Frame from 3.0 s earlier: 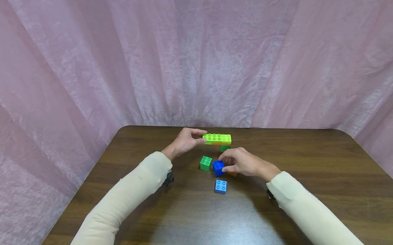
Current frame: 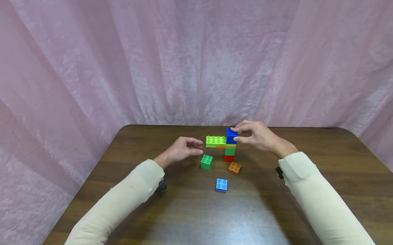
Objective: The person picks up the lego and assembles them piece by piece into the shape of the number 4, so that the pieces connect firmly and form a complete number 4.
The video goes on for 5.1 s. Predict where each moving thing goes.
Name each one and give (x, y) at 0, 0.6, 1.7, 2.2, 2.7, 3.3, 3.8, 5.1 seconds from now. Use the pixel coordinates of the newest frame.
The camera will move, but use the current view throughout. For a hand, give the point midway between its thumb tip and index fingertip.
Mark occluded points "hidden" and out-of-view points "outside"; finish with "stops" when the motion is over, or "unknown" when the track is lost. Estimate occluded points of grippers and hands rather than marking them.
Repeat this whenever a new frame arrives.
green square brick: (206, 162) (207, 163) (206, 137) (208, 134) (210, 134) stops
left hand: (201, 148) (204, 162) (204, 136) (206, 132) (209, 132) (210, 138) stops
right hand: (231, 135) (230, 135) (230, 137) (230, 138) (230, 138) (230, 138) (230, 138) (233, 168)

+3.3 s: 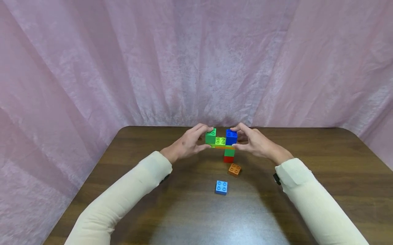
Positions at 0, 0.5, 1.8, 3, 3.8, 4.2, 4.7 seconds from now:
orange square brick: (235, 169) (235, 169) (235, 170) (241, 143) (233, 130) stops
right hand: (230, 139) (230, 139) (233, 170) (240, 143) (233, 131) stops

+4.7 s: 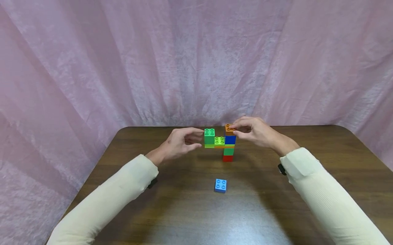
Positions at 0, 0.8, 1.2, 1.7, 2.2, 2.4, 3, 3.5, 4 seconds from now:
light blue square brick: (220, 186) (220, 186) (221, 185) (220, 183) (214, 162) (212, 151) (208, 131) stops
left hand: (201, 141) (215, 177) (220, 183) (220, 183) (214, 163) (211, 151) (208, 132) (209, 131) (210, 136)

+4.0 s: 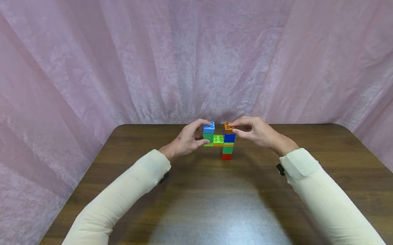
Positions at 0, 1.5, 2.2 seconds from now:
lego stack with long lime plate: (220, 142) (219, 153) (218, 160)
dark blue square brick: (230, 137) (227, 144) (225, 150)
green square brick: (209, 137) (206, 143) (206, 149)
orange square brick: (229, 127) (227, 134) (225, 143)
light blue square brick: (209, 127) (207, 134) (206, 142)
left hand: (209, 134) (206, 137) (204, 145)
right hand: (229, 129) (225, 135) (225, 145)

